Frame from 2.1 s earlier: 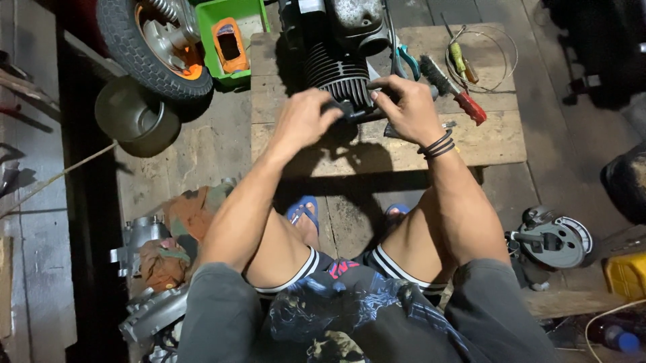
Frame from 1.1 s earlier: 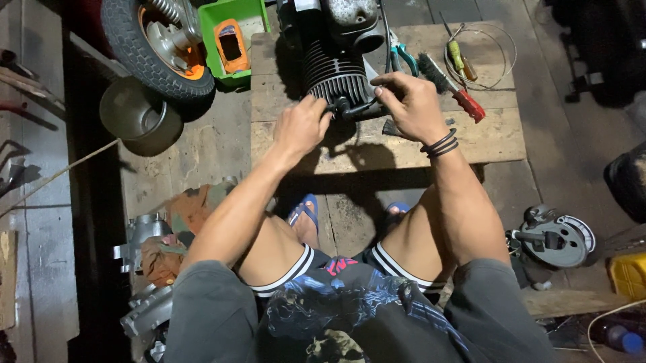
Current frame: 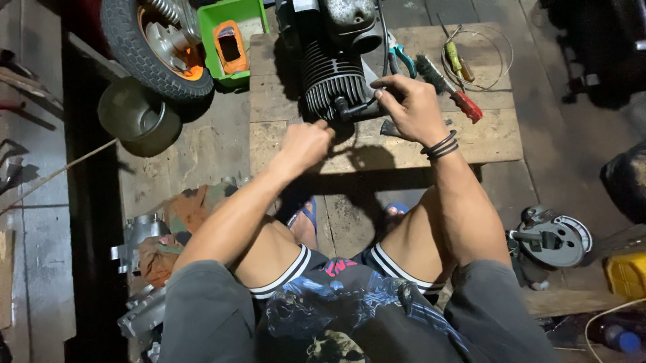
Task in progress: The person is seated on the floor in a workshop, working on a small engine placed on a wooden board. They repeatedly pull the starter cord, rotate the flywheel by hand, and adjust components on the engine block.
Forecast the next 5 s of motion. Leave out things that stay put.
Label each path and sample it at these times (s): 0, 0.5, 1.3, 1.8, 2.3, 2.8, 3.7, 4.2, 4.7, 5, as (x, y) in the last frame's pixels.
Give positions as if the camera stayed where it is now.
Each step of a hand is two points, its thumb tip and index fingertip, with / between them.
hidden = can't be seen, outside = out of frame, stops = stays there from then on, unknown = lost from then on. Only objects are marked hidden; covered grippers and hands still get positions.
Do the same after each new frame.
dark flat metal scraper: hidden hidden hidden (303, 94) (282, 125) (324, 92) (300, 107) (314, 83) (303, 102) (320, 77)
left hand: (327, 140)/(326, 142) (305, 119)/(300, 118) (306, 127)/(306, 133) (301, 74)/(297, 72) (283, 94)/(277, 105) (327, 61)/(325, 64) (298, 73)/(292, 75) (312, 50)/(306, 60) (302, 57)/(296, 58) (317, 38)/(311, 52)
right hand: (378, 91)/(372, 82) (382, 91)/(376, 82) (383, 87)/(377, 78) (382, 87)/(375, 77) (372, 84)/(370, 76) (371, 81)/(367, 74) (380, 80)/(376, 72) (376, 75)/(371, 68) stops

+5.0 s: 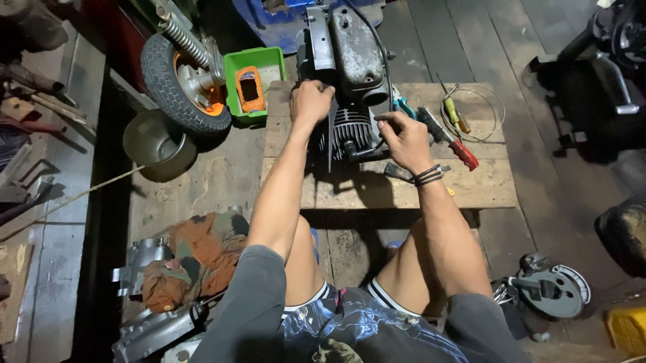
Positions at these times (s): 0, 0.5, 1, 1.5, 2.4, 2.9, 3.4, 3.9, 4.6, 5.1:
dark flat metal scraper: (332, 121) (306, 149) (329, 118) (439, 96) (383, 137) (381, 135) (379, 138) (379, 125) (381, 120) (379, 120)
left hand: (331, 89)/(325, 100) (304, 121)/(299, 123) (324, 102)/(318, 101) (299, 131)/(299, 125) (324, 124)/(322, 111) stops
right hand: (381, 121)/(376, 116) (378, 123)/(375, 117) (344, 144)/(343, 123) (444, 118)/(438, 121) (395, 137)/(391, 145) (389, 134)/(393, 148) (385, 131)/(384, 144) (394, 118)/(390, 124) (398, 115)/(395, 126) (385, 116)/(380, 123)

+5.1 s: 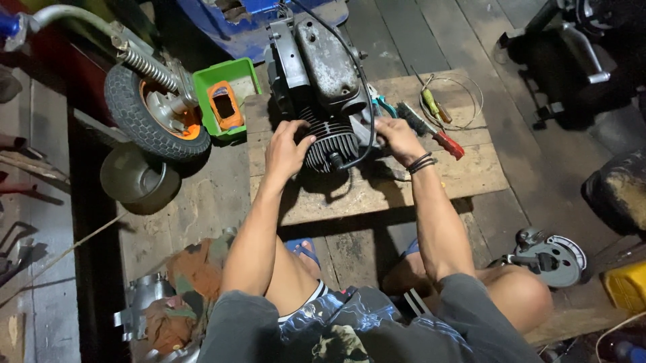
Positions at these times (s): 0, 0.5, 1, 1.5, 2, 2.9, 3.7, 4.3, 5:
dark flat metal scraper: (363, 128) (362, 125) (363, 133) (375, 125) (413, 116) hidden (368, 142) (360, 141) (379, 140)
left hand: (312, 137)/(308, 124) (311, 136)/(307, 124) (315, 134)/(308, 122) (289, 119)/(290, 107) (282, 122)/(279, 113) (299, 159)/(294, 145) (323, 161)/(312, 149) (313, 169)/(301, 157) (311, 190)/(304, 180)
right hand: (369, 123)/(365, 131) (370, 116)/(372, 116) (372, 131)/(371, 128) (378, 138)/(379, 132) (424, 129)/(424, 126) (376, 100)/(362, 92) (386, 145)/(394, 141) (377, 133)/(378, 126) (363, 131)/(360, 129)

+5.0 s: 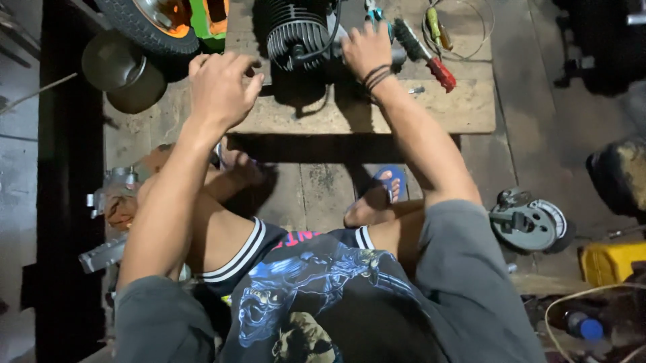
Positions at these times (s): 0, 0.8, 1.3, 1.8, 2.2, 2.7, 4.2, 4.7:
dark flat metal scraper: (364, 55) (389, 56) (403, 50) (393, 58) (413, 38) (433, 48) (417, 45) (401, 22)
left hand: (261, 76)/(256, 65) (286, 49)/(286, 35) (294, 66)/(294, 58) (278, 54)/(276, 42) (276, 50)/(272, 33) (273, 56)/(268, 33) (270, 53)/(265, 37) (260, 49)/(260, 32)
right hand: (349, 41)/(348, 41) (396, 74)/(398, 78) (400, 86)/(406, 74) (408, 69)/(407, 75) (425, 59)/(427, 58) (435, 71)/(440, 70) (421, 65)/(431, 70) (406, 45)/(409, 42)

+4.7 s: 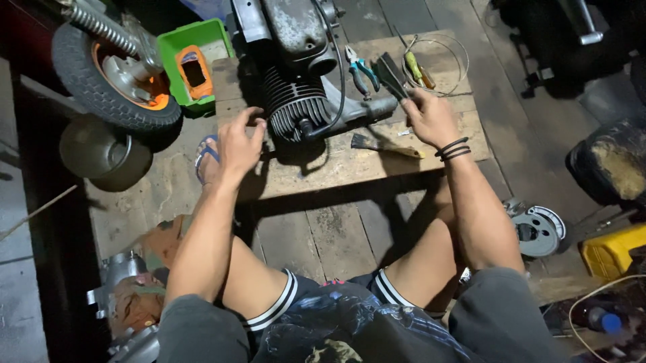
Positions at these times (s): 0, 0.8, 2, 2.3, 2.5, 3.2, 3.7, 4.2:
dark flat metal scraper: (394, 82) (332, 87) (338, 80) (338, 88) (332, 94) (345, 103) (356, 112) (358, 107)
left hand: (263, 124)/(261, 110) (253, 134)/(248, 127) (249, 135)/(248, 129) (256, 137)/(249, 136) (255, 138)/(251, 135) (267, 151)/(260, 148) (266, 152)/(259, 145) (263, 152)/(256, 144)
right hand: (403, 102)/(403, 97) (359, 106)/(351, 89) (368, 104)/(362, 88) (359, 109)/(354, 92) (352, 118)/(348, 108) (362, 122)/(359, 131) (373, 127)/(371, 126) (377, 126)/(375, 120)

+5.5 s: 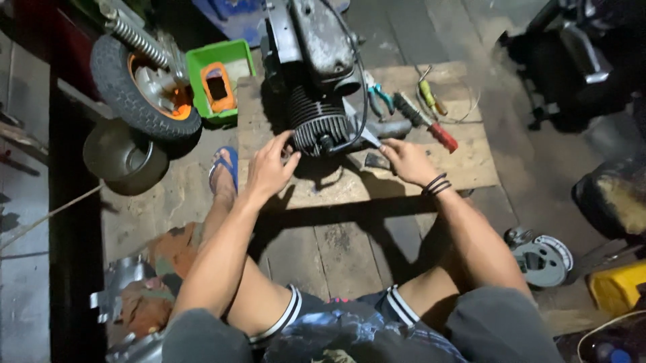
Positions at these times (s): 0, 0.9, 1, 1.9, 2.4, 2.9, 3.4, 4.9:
left hand: (298, 155)/(292, 131) (294, 150)/(293, 137) (293, 149)/(292, 138) (298, 154)/(291, 122) (304, 159)/(299, 127) (300, 157)/(296, 131) (301, 167)/(295, 134) (306, 167)/(294, 128)

